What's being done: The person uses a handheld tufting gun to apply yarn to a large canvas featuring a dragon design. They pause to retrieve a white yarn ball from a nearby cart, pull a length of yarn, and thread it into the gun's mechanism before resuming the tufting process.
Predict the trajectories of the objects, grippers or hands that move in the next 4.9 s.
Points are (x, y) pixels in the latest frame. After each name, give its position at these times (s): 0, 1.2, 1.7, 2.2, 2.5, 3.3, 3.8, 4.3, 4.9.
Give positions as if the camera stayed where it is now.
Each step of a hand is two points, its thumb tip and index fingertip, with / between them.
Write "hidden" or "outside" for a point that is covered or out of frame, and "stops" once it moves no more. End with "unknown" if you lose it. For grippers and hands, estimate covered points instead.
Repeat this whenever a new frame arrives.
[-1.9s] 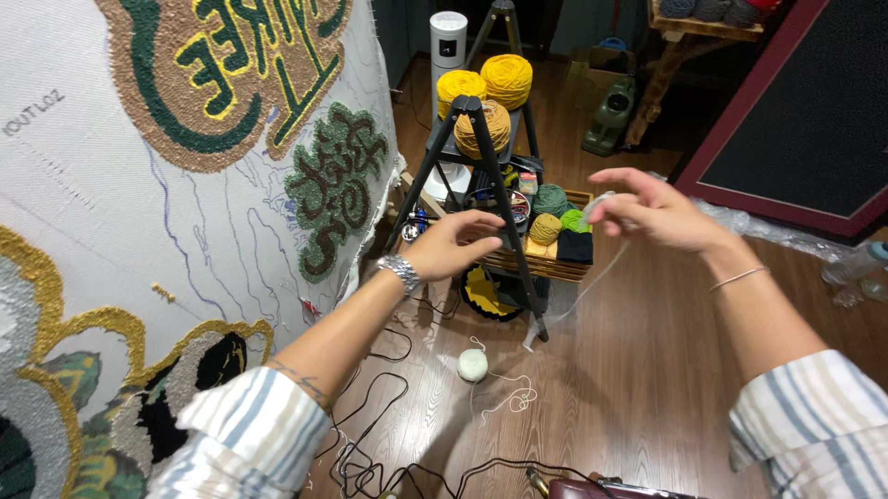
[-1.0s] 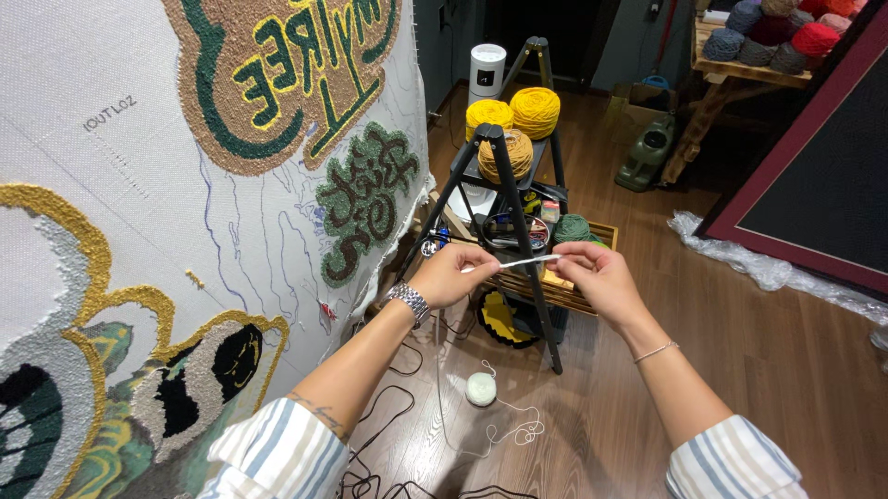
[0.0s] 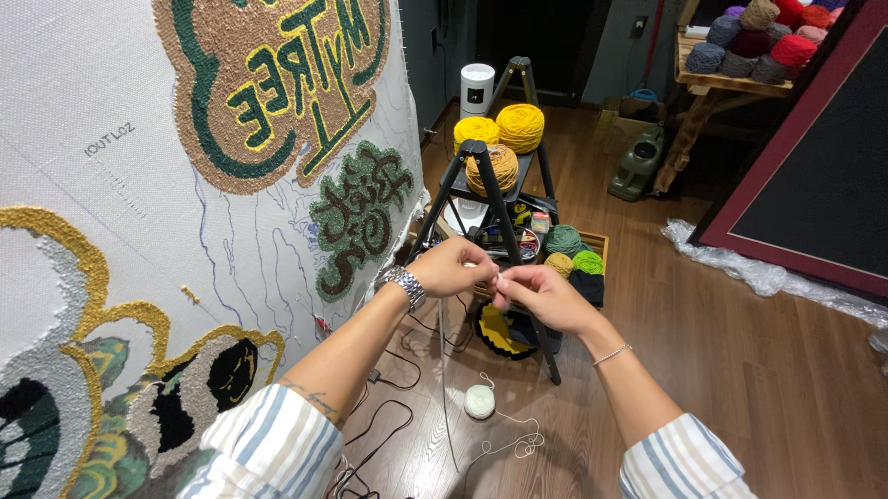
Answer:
white yarn strand: (497, 277) (472, 251) (429, 245) (393, 232) (370, 238) (400, 240) (402, 243) (404, 263) (733, 281)
small red yarn threader: (320, 324) (320, 324) (320, 324) (320, 324) (320, 324) hidden hidden (329, 307) (462, 307)
left hand: (492, 270)/(493, 280) (444, 253)/(448, 265) (394, 247)/(402, 252) (368, 254)/(377, 257) (345, 250)/(357, 253) (313, 285)/(313, 288) (302, 295)/(304, 308) (304, 284)/(307, 287) (456, 267)/(462, 275)
right hand: (502, 286)/(491, 287) (499, 250)/(491, 267) (459, 248)/(459, 248) (420, 200)/(404, 220) (389, 237)/(391, 226) (395, 225)/(387, 226) (397, 250)/(390, 247) (408, 248)/(405, 245) (773, 264)/(752, 258)

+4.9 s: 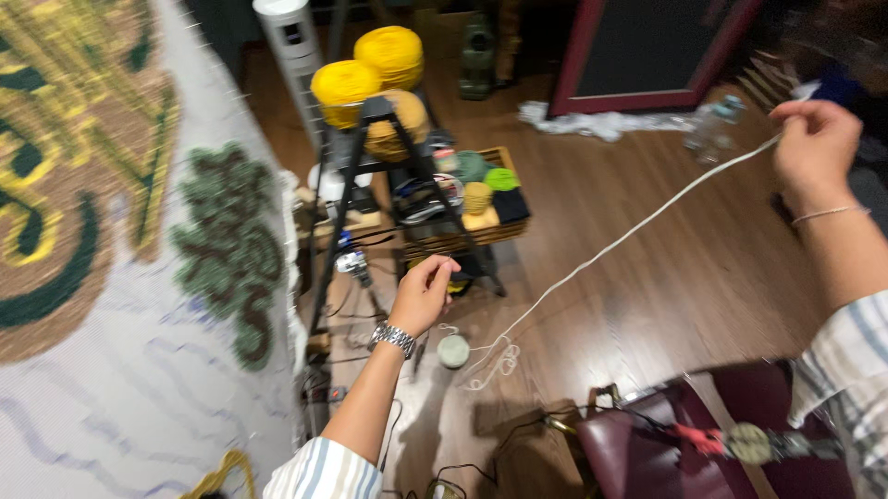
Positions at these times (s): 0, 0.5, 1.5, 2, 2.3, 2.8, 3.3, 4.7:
white yarn strand: (735, 161) (842, 289) (834, 305) (847, 299) (848, 341) (798, 383) (756, 418) (750, 412)
red and silver tufting gun: (746, 444) (746, 444) (746, 444) (757, 436) (744, 431) (712, 428) (717, 438) (706, 426)
left hand: (451, 267)/(459, 273) (634, 343)/(641, 339) (708, 399)/(712, 395) (758, 405)/(779, 391) (744, 404)/(760, 384) (713, 409)/(720, 395) (707, 427)/(717, 407) (695, 415)/(703, 396)
right hand: (774, 130)/(751, 131) (881, 277)/(868, 265) (848, 313)/(838, 298) (884, 306)/(853, 293) (873, 336)/(848, 329) (828, 390)/(810, 375) (779, 427)/(765, 425) (759, 427)/(749, 426)

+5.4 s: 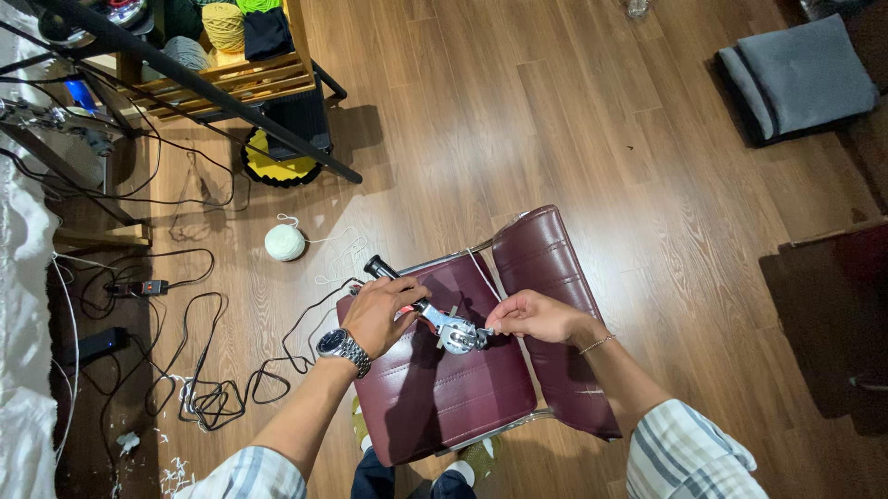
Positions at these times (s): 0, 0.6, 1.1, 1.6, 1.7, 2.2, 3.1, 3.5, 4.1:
white yarn strand: (494, 308) (493, 306) (491, 306) (494, 306) (494, 306) (498, 308) (504, 308) (488, 325) (496, 335)
right hand: (496, 327)/(487, 333) (493, 322)/(488, 328) (493, 320)/(487, 324) (493, 329)/(490, 335) (495, 329)/(488, 336) (497, 328)/(488, 328) (493, 337)/(493, 328) (509, 326)/(507, 327) (507, 351)/(510, 350)

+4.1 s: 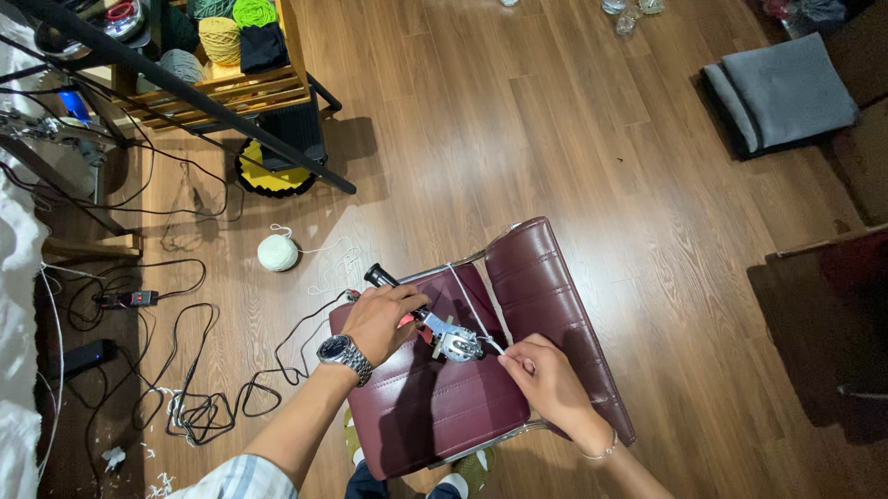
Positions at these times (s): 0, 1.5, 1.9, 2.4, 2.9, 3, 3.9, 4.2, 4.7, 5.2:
white yarn strand: (493, 344) (486, 322) (479, 321) (480, 326) (491, 335) (495, 339) (496, 344) (495, 336) (511, 342) (509, 346)
red and silver tufting gun: (443, 333) (443, 334) (452, 338) (452, 338) (452, 338) (452, 338) (455, 340) (454, 338) (453, 343) (417, 317)
left hand: (411, 328)/(425, 300) (418, 335)/(432, 314) (431, 350)/(440, 344) (443, 347)/(446, 343) (451, 345)/(454, 342) (447, 342)/(455, 340) (450, 359)/(458, 331) (446, 352)/(454, 333) (457, 363)/(471, 335) (482, 345)/(488, 343)
right hand: (503, 360)/(506, 359) (498, 320)/(490, 310) (493, 331)/(487, 321) (498, 335)/(486, 332) (483, 345)/(477, 331) (482, 349)/(478, 334) (483, 357)/(479, 346) (498, 353)/(494, 341) (527, 338)/(525, 324) (528, 333)/(525, 320)

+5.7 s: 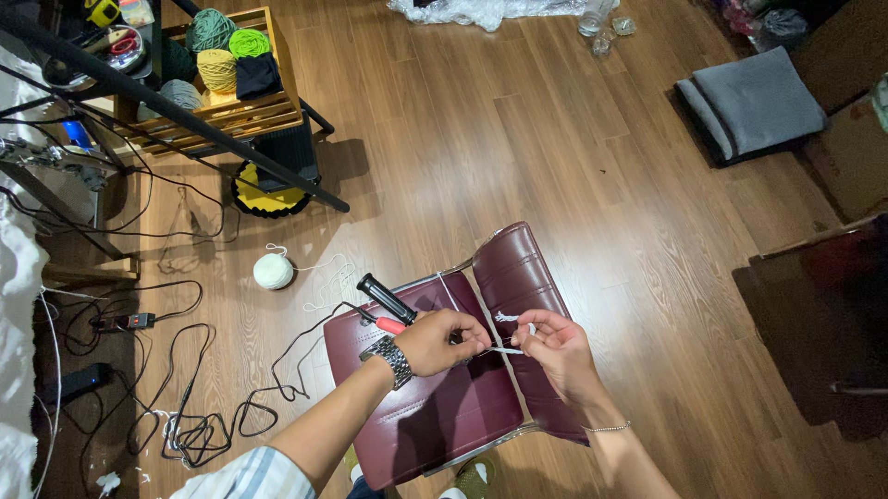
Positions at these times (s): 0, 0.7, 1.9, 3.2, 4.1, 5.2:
white yarn strand: (506, 349) (500, 349) (497, 350) (499, 341) (492, 351) (477, 335)
red and silver tufting gun: (411, 322) (411, 322) (411, 322) (411, 322) (436, 349) (443, 340)
left hand: (482, 347)/(484, 345) (484, 344)/(479, 341) (485, 364)/(489, 339) (491, 336)/(488, 340) (442, 371)/(448, 349) (449, 359)/(453, 335)
right hand: (521, 338)/(520, 321) (518, 342)/(503, 333) (511, 343)/(499, 336) (504, 345)/(497, 342) (503, 354)/(499, 358) (477, 355)/(473, 354)

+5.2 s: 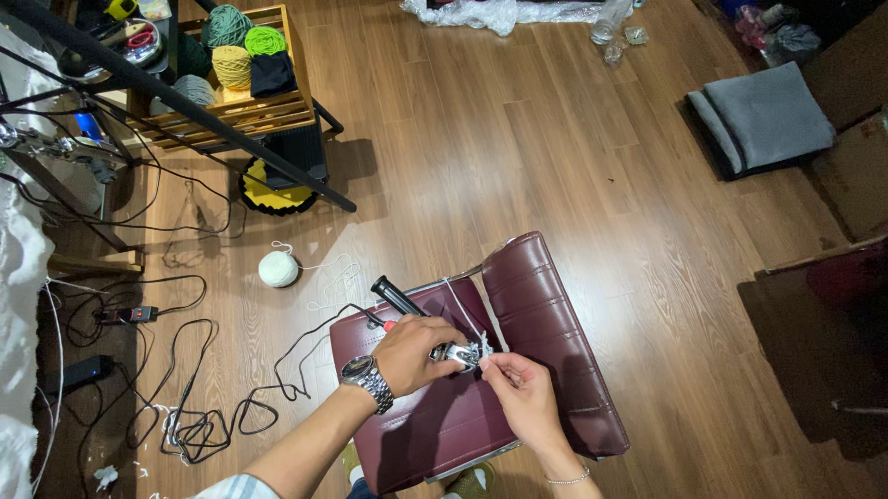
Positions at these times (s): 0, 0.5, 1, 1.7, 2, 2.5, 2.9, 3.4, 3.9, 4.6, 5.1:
white yarn strand: (484, 347) (488, 353) (488, 369) (463, 358) (457, 356) (505, 355) (510, 317) (508, 310) (510, 303) (489, 313) (500, 363)
left hand: (457, 369)/(462, 346) (459, 361)/(454, 358) (442, 356)/(438, 353) (384, 341)/(383, 336) (359, 342)/(358, 338) (350, 335)/(347, 333) (398, 336)/(393, 331) (415, 348)/(411, 343) stops
right hand: (484, 367)/(480, 365) (487, 368)/(485, 364) (474, 378)/(480, 356) (480, 376)/(482, 357) (480, 376)/(481, 359) (498, 367)/(490, 358) (513, 320)/(507, 313) (513, 306)/(510, 302) (515, 298)/(512, 294) (488, 306)/(483, 305) (518, 364)/(506, 357)

